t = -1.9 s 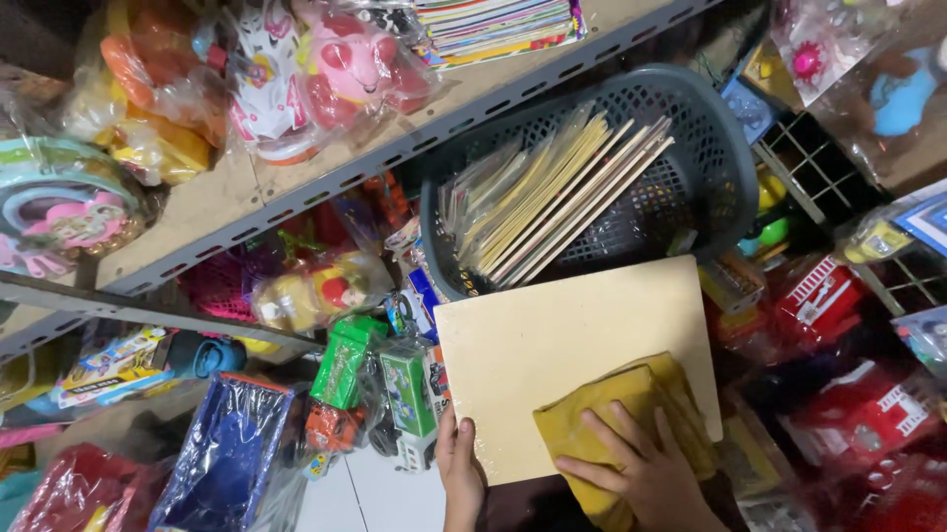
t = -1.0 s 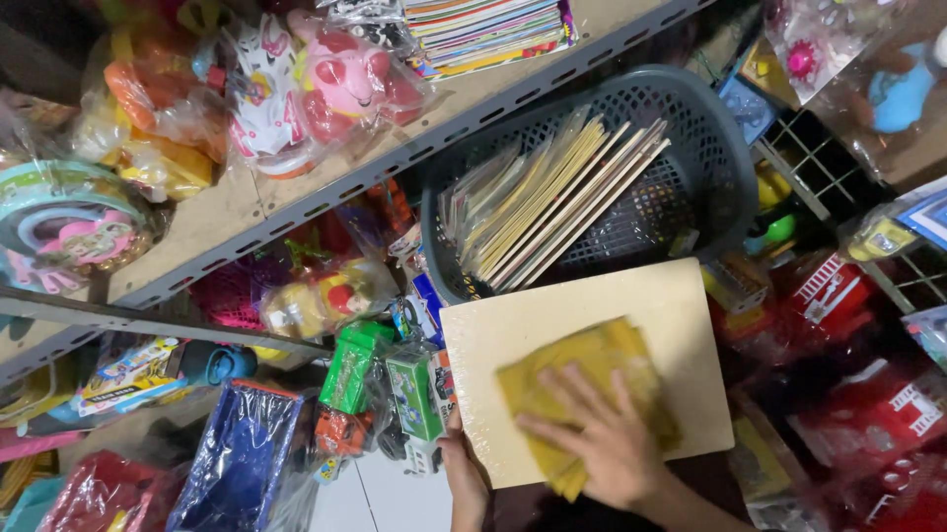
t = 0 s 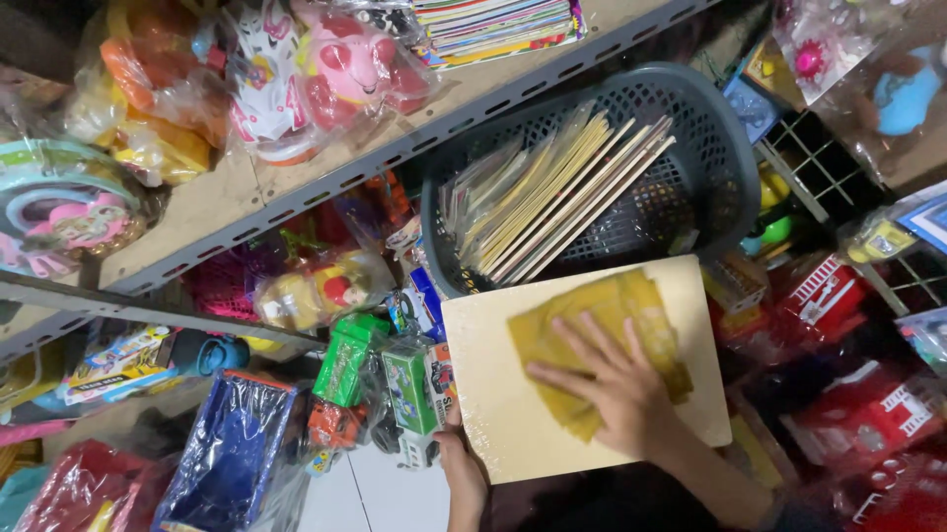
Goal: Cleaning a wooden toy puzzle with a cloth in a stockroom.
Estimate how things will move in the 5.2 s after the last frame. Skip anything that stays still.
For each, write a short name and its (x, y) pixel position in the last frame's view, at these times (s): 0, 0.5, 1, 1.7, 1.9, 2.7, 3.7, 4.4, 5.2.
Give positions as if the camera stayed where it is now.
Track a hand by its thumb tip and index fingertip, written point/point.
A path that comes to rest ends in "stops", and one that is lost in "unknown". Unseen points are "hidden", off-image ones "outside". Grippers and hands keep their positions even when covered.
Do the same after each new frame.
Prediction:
yellow cloth: (598, 349) (530, 345) (543, 417) (708, 389) (643, 420) (690, 306) (581, 387) (705, 374) (591, 357)
right hand: (573, 398)/(532, 367) (524, 409)/(455, 361) (539, 484)/(480, 438) (642, 417)/(646, 360) (621, 457)/(582, 424) (646, 336)/(633, 265) (551, 446)/(509, 383) (640, 404)/(645, 346) (563, 390)/(539, 344)

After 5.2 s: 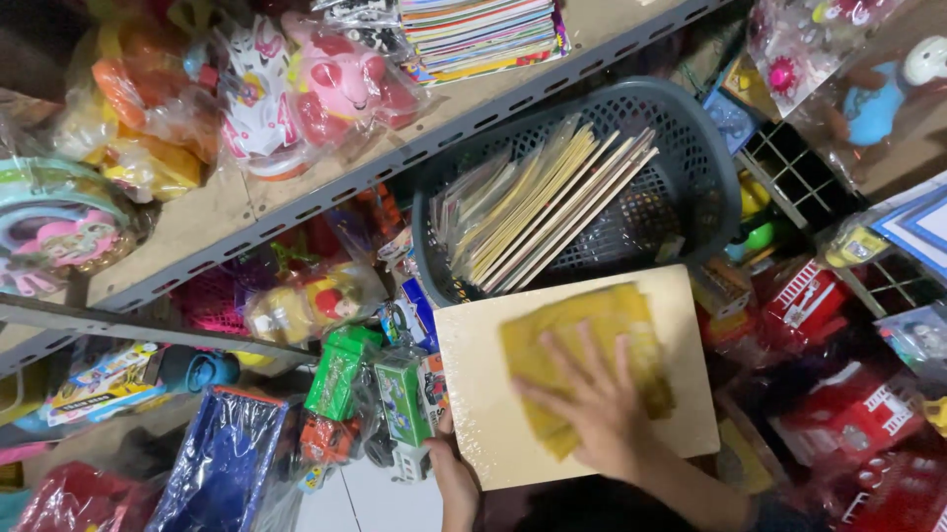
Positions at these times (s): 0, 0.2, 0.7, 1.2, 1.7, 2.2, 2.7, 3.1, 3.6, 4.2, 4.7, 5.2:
wooden number puzzle board: (577, 378) (576, 374) (578, 370) (577, 376) (576, 378) (577, 374) (581, 381) (751, 414) (722, 344) (679, 126) outside outside
yellow cloth: (584, 362) (595, 307) (524, 416) (691, 405) (647, 363) (535, 347) (706, 384) (913, 367) (856, 341) (806, 256) (818, 127) (732, 241)
left hand: (424, 443)/(454, 402) (423, 444)/(454, 398) (419, 443)/(454, 400) (428, 433)/(456, 397) (422, 436)/(453, 399) (421, 440)/(451, 399) (482, 428)/(475, 403) (576, 503)/(617, 487) (626, 471)/(616, 394) (575, 222)/(554, 179) (601, 87)/(590, 40) outside
right hand: (558, 396)/(533, 352) (558, 384)/(508, 320) (526, 470)/(463, 425) (605, 464)/(602, 397) (608, 388)/(598, 331) (522, 411)/(459, 364) (630, 415)/(634, 362) (901, 405)/(779, 362) (799, 375)/(747, 353) (804, 247)/(799, 221) (833, 108)/(843, 75) (779, 232)/(765, 228)

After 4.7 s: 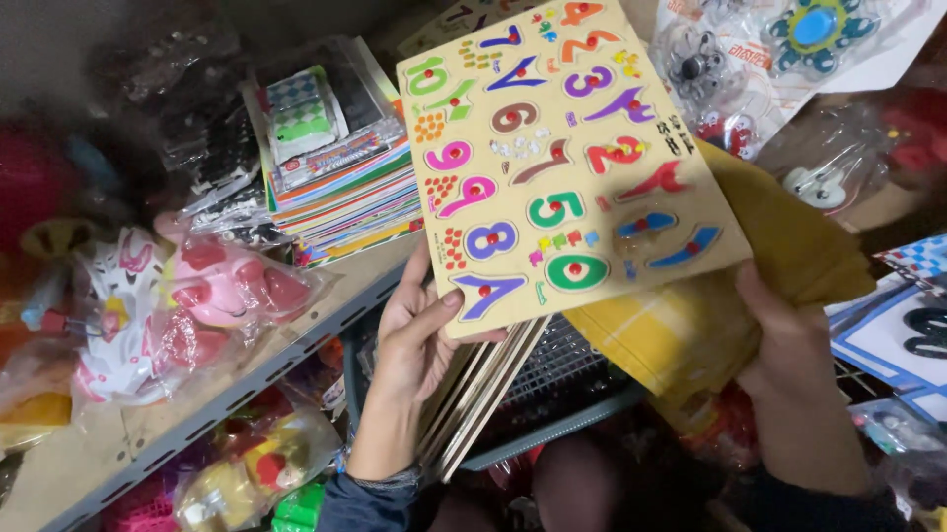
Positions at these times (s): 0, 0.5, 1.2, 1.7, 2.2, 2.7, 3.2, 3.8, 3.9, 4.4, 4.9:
wooden number puzzle board: (559, 166) (491, 45) (489, 28) (496, 36) (498, 42) (500, 41) (502, 42) (507, 71) stops
yellow cloth: (725, 288) (666, 368) (664, 382) (658, 385) (660, 386) (659, 384) (659, 381) (658, 373) (655, 374) (547, 352) (544, 361)
left hand: (458, 296)/(442, 220) (448, 149)/(431, 101) (483, 96)/(455, 66) (522, 105)/(498, 80) (513, 121)/(486, 125) (513, 121)/(472, 101) (516, 122)/(485, 112) (503, 158)/(487, 143) (482, 252)/(484, 224) (435, 454)/(428, 417) (447, 458)/(444, 435)
right hand: (737, 273)/(739, 223) (713, 361)/(698, 346) (708, 381)/(703, 361) (703, 385)/(703, 364) (704, 385)/(702, 361) (704, 385)/(700, 362) (704, 382)/(699, 359) (701, 373)/(694, 351) (696, 366)/(695, 344) (547, 315)/(538, 314) (535, 327)/(536, 316)

